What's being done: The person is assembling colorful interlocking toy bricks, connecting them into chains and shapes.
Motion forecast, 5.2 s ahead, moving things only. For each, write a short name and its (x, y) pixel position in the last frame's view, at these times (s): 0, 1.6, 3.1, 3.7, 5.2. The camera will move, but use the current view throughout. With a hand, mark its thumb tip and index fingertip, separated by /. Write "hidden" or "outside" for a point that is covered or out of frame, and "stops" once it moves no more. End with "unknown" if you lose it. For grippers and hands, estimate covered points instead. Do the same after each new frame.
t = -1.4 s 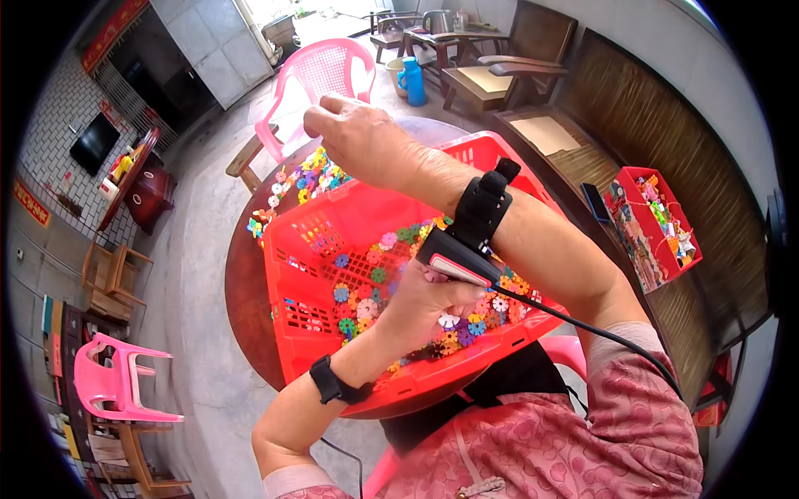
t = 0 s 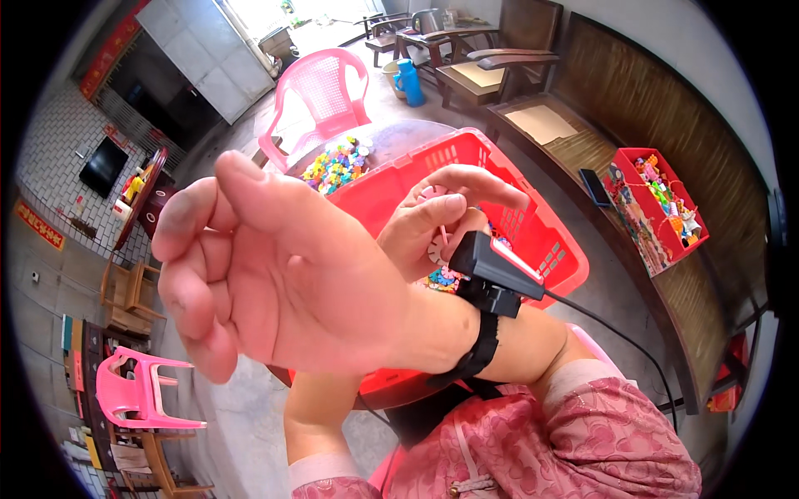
white and pink toy bricks: (437, 231) (362, 327) hidden (384, 234) hidden
left hand: (458, 188)/(489, 193) (388, 321)/(403, 315) (399, 199)/(407, 206) (361, 190)/(399, 192) (409, 275)/(397, 264)
right hand: (232, 143)/(178, 235) (525, 198)/(517, 204) (392, 201)/(410, 201) (401, 217)/(393, 192) (440, 235)/(415, 219)

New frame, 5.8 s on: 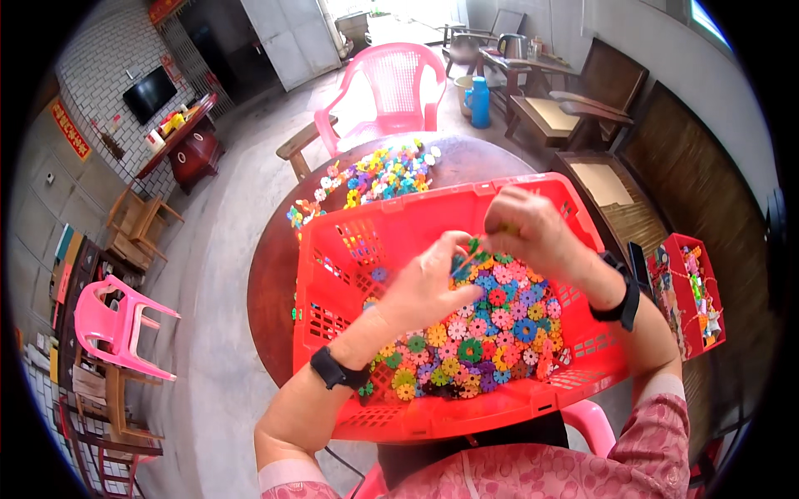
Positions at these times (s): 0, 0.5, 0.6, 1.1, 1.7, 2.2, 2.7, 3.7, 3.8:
short multicolored brick chain: (464, 262) (455, 273) (444, 271) (464, 276) (429, 305) (413, 317) (402, 327) (471, 285) (476, 287)
lime green toy brick pair: (502, 233) (470, 258) (466, 257) (508, 225) (304, 455) (342, 369) (377, 263) hidden hidden
left hand: (473, 284)/(464, 245) (478, 273)/(475, 261) (472, 274)/(474, 262) (477, 278)/(485, 267) (529, 354)/(571, 325) (491, 365)/(507, 321) (528, 348)/(537, 303) (490, 285)/(488, 271) (491, 287)/(489, 274)
right hand: (485, 242)/(495, 226) (475, 259)/(486, 264) (467, 252)/(474, 264) (516, 211)/(514, 244) (325, 461)/(345, 449) (374, 372)/(386, 358) (383, 258)/(405, 248) (475, 262)/(494, 259) (474, 266)/(495, 264)

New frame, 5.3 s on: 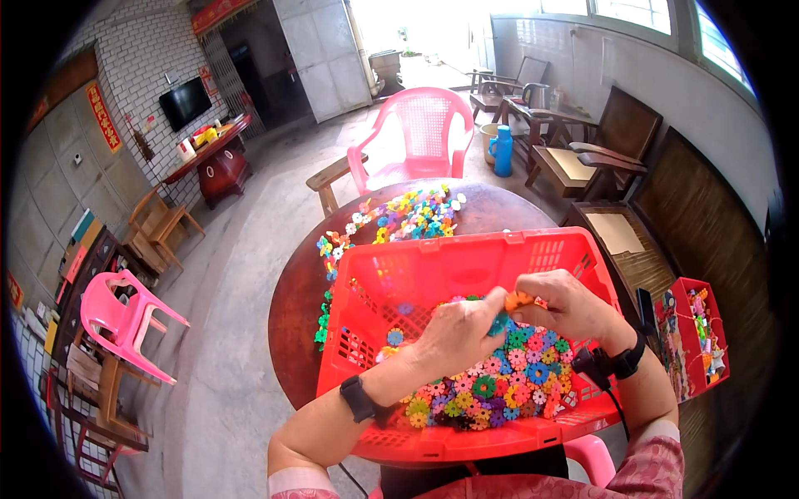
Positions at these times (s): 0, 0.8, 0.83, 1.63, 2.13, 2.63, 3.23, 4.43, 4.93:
red plastic basket: (468, 346) (468, 346) (468, 346) (468, 346) (468, 346) (468, 346) (468, 346) (461, 355) (452, 385)
short multicolored brick chain: (506, 309) (499, 315) (499, 315) (454, 321) (476, 331) (480, 326) (501, 333) hidden hidden
white-tipped multicolored brick chain: hidden hidden hidden hidden hidden hidden hidden (404, 324) (445, 365)
left hand: (501, 325)/(500, 298) (497, 318)/(494, 301) (498, 319)/(496, 302) (501, 328)/(493, 308) (509, 352)/(512, 331) (489, 325)/(506, 263) (515, 341)/(498, 333) (451, 310)/(440, 309) (491, 368)/(480, 363)
right hand: (511, 316)/(524, 307) (496, 319)/(507, 311) (497, 320)/(505, 312) (505, 320)/(520, 312) (545, 340)/(532, 336) (489, 327)/(488, 312) (502, 324)/(515, 321) (491, 467)/(480, 429) (469, 467)/(460, 446)

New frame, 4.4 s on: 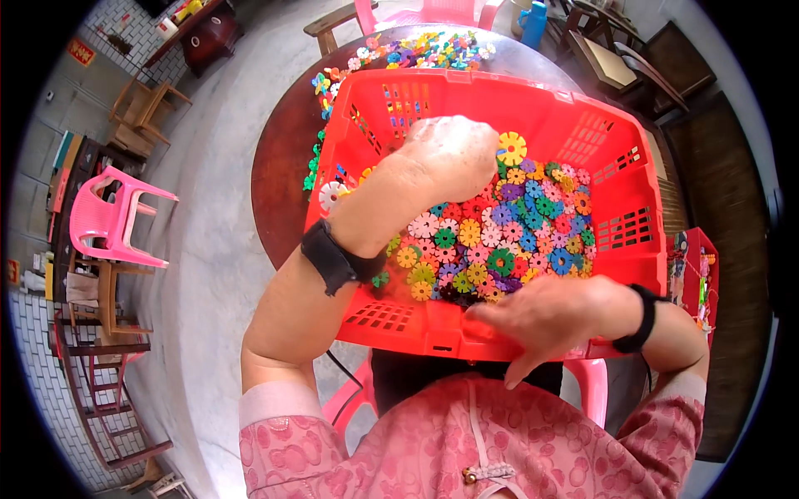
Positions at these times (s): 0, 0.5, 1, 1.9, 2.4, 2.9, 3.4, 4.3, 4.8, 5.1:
red plastic basket: (484, 218) (472, 255) stops
white-tipped multicolored brick chain: (418, 168) (464, 227) (437, 209) (432, 201) (439, 195) (442, 203) (492, 194) (510, 208) (556, 228) (516, 210)
left hand: (482, 158)/(466, 156) (518, 242)/(505, 232) (516, 205)/(479, 203) (531, 219)/(503, 197) (520, 237)/(498, 218) (521, 216)/(502, 201) (535, 200)/(523, 180) (516, 193)/(498, 181) (492, 112)/(491, 125) (509, 233)/(496, 187)
right hand: (504, 369)/(497, 316) (493, 375)/(484, 344) (508, 172)/(519, 193) (532, 178)/(526, 206) (539, 239)/(543, 229) (521, 218)/(533, 205) (536, 202)/(541, 204) (511, 225)/(510, 196) (550, 253)/(559, 228) (519, 226)/(526, 202)

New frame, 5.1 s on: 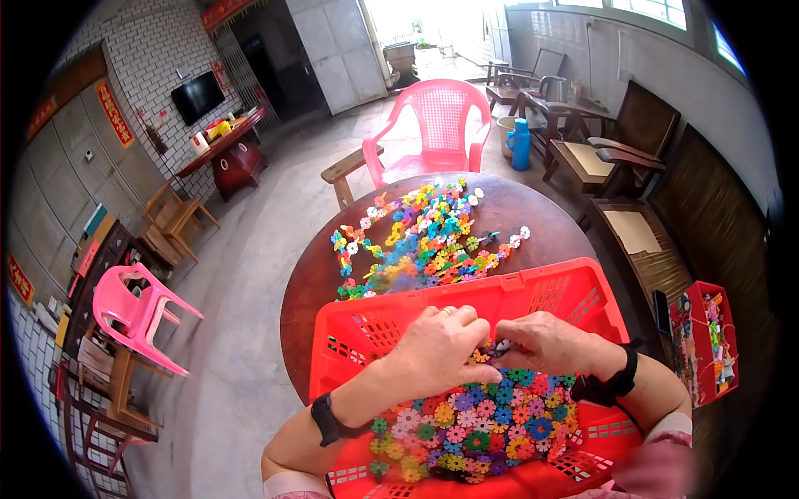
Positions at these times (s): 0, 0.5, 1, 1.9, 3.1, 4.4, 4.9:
white-tipped multicolored brick chain: (497, 349) (505, 361) (507, 335) hidden hidden hidden hidden
left hand: (491, 369)/(478, 335) (492, 374)/(485, 366) (450, 346)/(450, 331) (468, 393)/(464, 386) (489, 369)/(479, 349) (486, 370)/(486, 354) (502, 355)/(489, 336)
right hand: (500, 362)/(506, 341) (501, 383)/(500, 369) (509, 355)/(491, 328) (508, 384)/(508, 371) (497, 372)/(501, 361) (499, 360)/(499, 354) (490, 342)/(500, 333)

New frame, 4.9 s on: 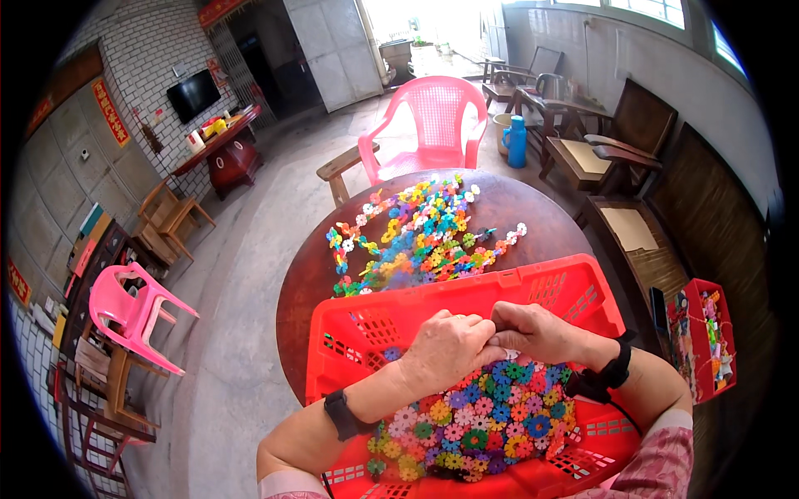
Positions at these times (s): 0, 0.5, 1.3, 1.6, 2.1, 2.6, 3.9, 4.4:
long branched multicolored brick chain: (404, 262) (404, 262) (404, 262) (404, 262) (404, 262) (398, 265) (372, 240) (431, 201)
left hand: (500, 353)/(487, 333) (489, 328)/(477, 327) (452, 364)/(456, 348) (385, 269)/(388, 256) (366, 313)/(370, 291) (369, 303)/(361, 285) (315, 263)/(324, 229) (341, 272)/(346, 210)
right hand: (488, 340)/(498, 331) (489, 345)/(500, 328) (495, 394)/(494, 374) (495, 392)/(485, 373) (493, 383)/(486, 365) (494, 379)/(488, 364) (496, 377)/(489, 364) (496, 328)/(490, 289)

